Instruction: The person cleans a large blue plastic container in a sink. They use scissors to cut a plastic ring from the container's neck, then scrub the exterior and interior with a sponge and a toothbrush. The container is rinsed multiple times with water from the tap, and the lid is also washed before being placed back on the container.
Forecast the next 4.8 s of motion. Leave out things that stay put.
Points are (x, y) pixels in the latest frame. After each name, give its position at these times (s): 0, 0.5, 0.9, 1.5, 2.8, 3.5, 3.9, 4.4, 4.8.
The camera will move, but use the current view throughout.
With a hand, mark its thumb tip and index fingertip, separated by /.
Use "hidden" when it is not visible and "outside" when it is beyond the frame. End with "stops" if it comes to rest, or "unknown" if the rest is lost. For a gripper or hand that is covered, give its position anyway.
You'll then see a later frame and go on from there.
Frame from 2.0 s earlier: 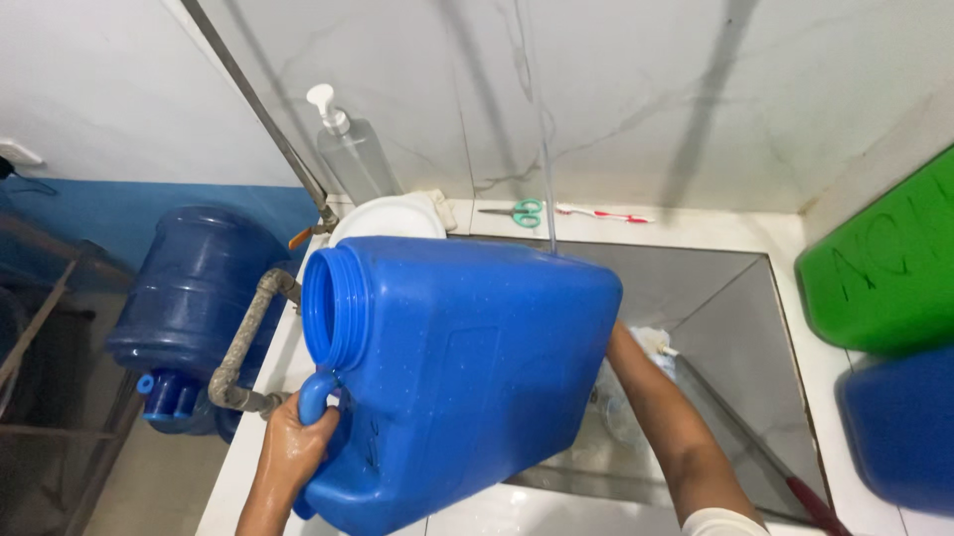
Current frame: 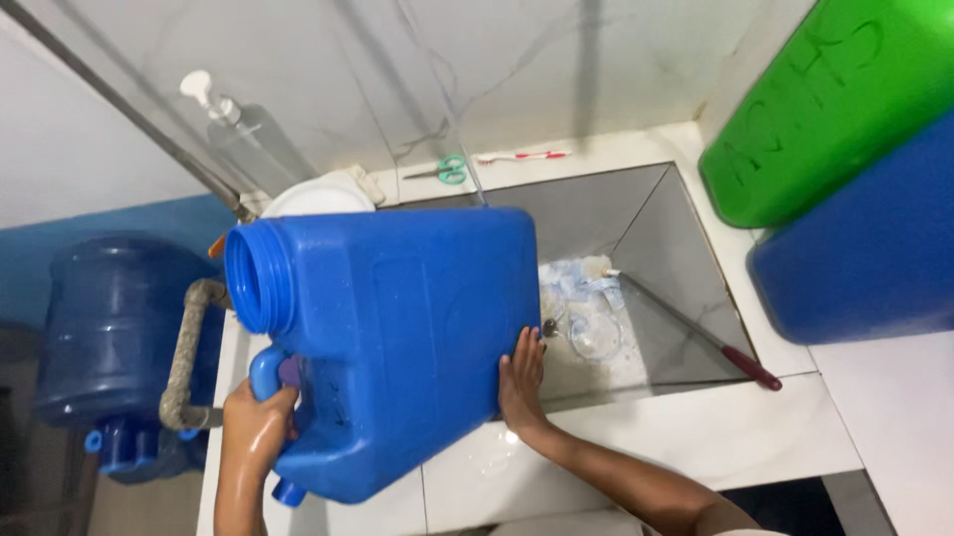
large blue plastic jerrycan: (391, 345) (385, 333) (396, 339) (396, 337) (465, 308) (526, 279) (528, 271) (517, 256) (522, 269)
left hand: (291, 389)/(287, 395) (288, 386)/(288, 395) (297, 383)/(296, 388) (282, 387)/(282, 394) (406, 354)/(406, 348) (488, 254)/(481, 259) (501, 254)/(496, 239) (506, 218)/(483, 201) (513, 251)/(513, 249)
right hand: (501, 337)/(509, 315) (488, 353)/(493, 317) (506, 330)/(518, 299) (524, 197)/(493, 219) (459, 182)/(466, 188) (447, 171)/(447, 187) (446, 171)/(446, 187) (449, 168)/(444, 182) (513, 237)/(494, 200)

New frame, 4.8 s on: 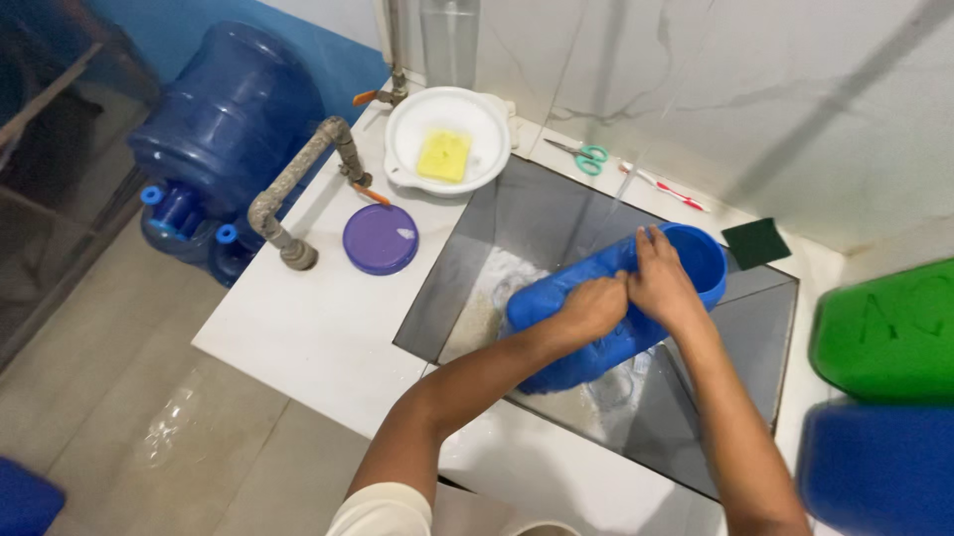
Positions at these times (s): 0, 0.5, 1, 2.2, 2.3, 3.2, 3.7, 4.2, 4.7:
large blue plastic jerrycan: (614, 310) (634, 351) (716, 317) (739, 338) (743, 332) (745, 326) (744, 324) (736, 258) (703, 328)
thin orange valve lever: (373, 195) (373, 195) (363, 203) (368, 180) (368, 181) (367, 183) (378, 203) (388, 208) (388, 208)
left hand: (617, 289)/(615, 288) (496, 257)/(499, 250) (388, 191)/(384, 186) (366, 166)/(362, 155) (368, 168)/(358, 154) (379, 187)/(350, 158) (412, 231)/(396, 197) (493, 238)/(516, 234) (492, 196)/(504, 171)
right hand: (631, 278)/(638, 236) (676, 317)/(741, 300) (656, 309)/(704, 294) (611, 316)/(642, 297) (613, 315)/(645, 296) (623, 321)/(655, 296) (633, 327)/(667, 299) (682, 356)/(723, 326) (798, 406)/(868, 385)

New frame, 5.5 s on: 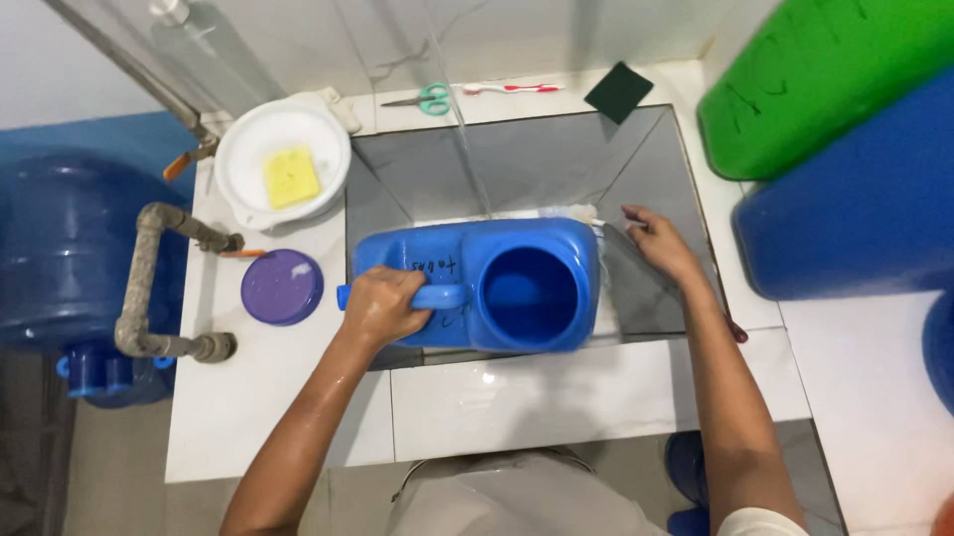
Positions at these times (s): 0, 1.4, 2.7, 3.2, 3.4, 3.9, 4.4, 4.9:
large blue plastic jerrycan: (477, 287) (479, 279) (598, 294) stops
large purple screw lid: (282, 287) (282, 287) (370, 230) (493, 183) (488, 183) (456, 137) (465, 122) (473, 123)
left hand: (425, 297)/(418, 291) (428, 288)/(415, 283) (373, 215)/(329, 186) (455, 171)/(469, 172) (461, 151)/(471, 153) (471, 173)/(466, 175) (351, 152)/(349, 146) (238, 169)/(199, 172)
right hand: (626, 229)/(626, 210) (622, 206)/(616, 207) (461, 111)/(461, 120) (460, 102)/(456, 118) (456, 102)/(454, 119) (456, 96)/(451, 110) (479, 170)/(454, 156) (481, 178)/(467, 168)

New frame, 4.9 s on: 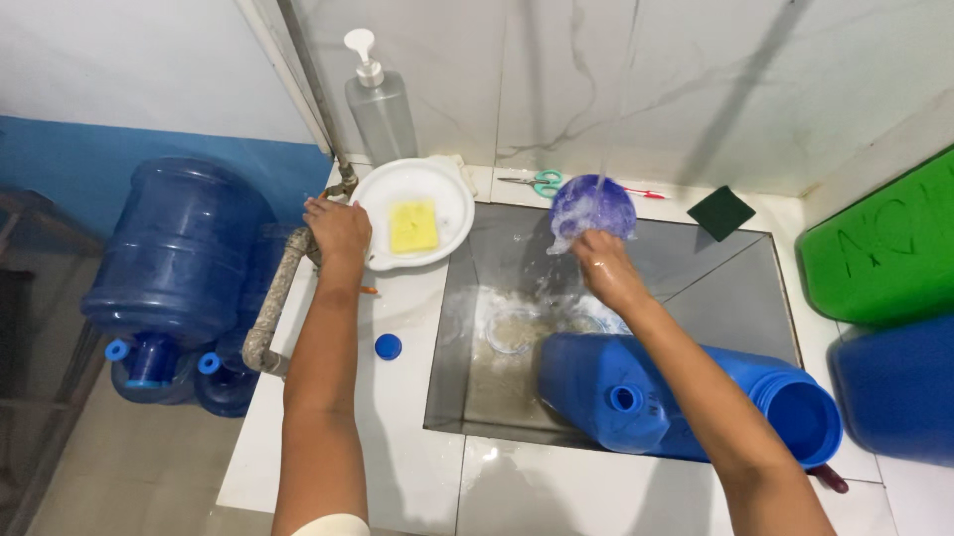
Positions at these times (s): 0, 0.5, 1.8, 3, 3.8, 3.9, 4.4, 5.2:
large purple screw lid: (592, 213) (582, 197) (589, 232) (584, 225) (594, 243) (586, 235) (549, 214) (585, 211)
left hand: (356, 205)/(321, 201) (542, 243)/(558, 224) (580, 224)/(576, 222) (543, 198)/(543, 200) (555, 207)/(567, 213) (556, 204)/(567, 207) (533, 212)/(538, 217) (531, 252)/(545, 226)
right hand: (588, 263)/(576, 251) (589, 256)/(573, 247) (586, 248)/(590, 240) (559, 258)/(565, 253) (570, 190)/(555, 196) (560, 194)/(556, 199) (545, 201)/(530, 215) (583, 254)/(562, 227)

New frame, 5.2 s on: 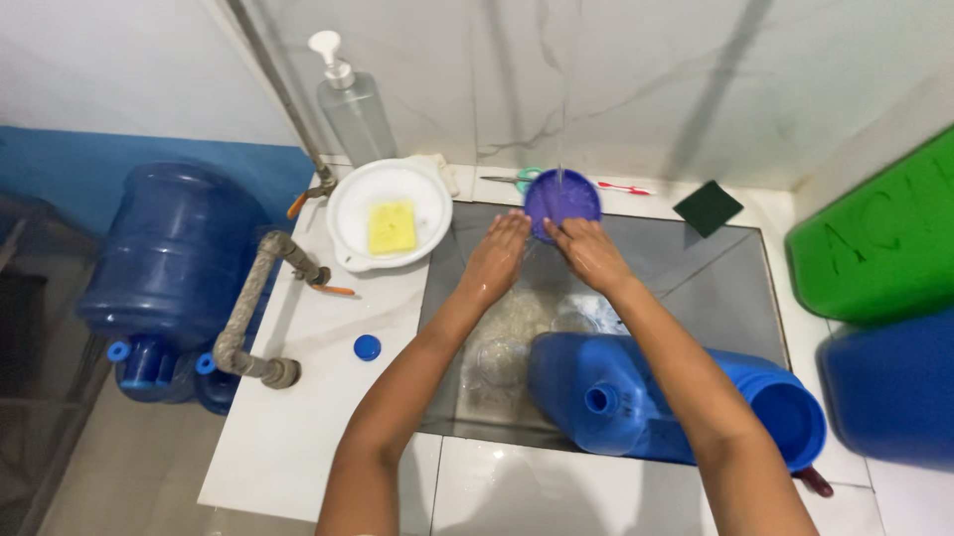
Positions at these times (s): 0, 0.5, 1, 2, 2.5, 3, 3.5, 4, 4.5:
large purple screw lid: (562, 204) (551, 209) (589, 209) (594, 231) (569, 203) (719, 290) (764, 404) (761, 404) (758, 398)
small blue cap: (367, 347) (370, 331) (542, 231) (552, 185) (549, 350) (597, 381) (596, 378) (625, 388) (595, 377)
left hand: (514, 246)/(526, 220) (379, 352)/(378, 330) (552, 222)/(554, 214) (551, 190)/(551, 183) (557, 365)/(548, 339) (598, 401)/(583, 375) (608, 379)/(568, 370) (615, 443)/(628, 392) (596, 383)/(569, 371)
right hand: (568, 248)/(546, 220) (563, 243)/(541, 225) (592, 241)/(588, 211) (572, 253)/(575, 240) (558, 248)/(548, 229) (762, 284)/(754, 270) (805, 394)/(822, 370) (769, 377)/(815, 393) (724, 399)/(746, 354)

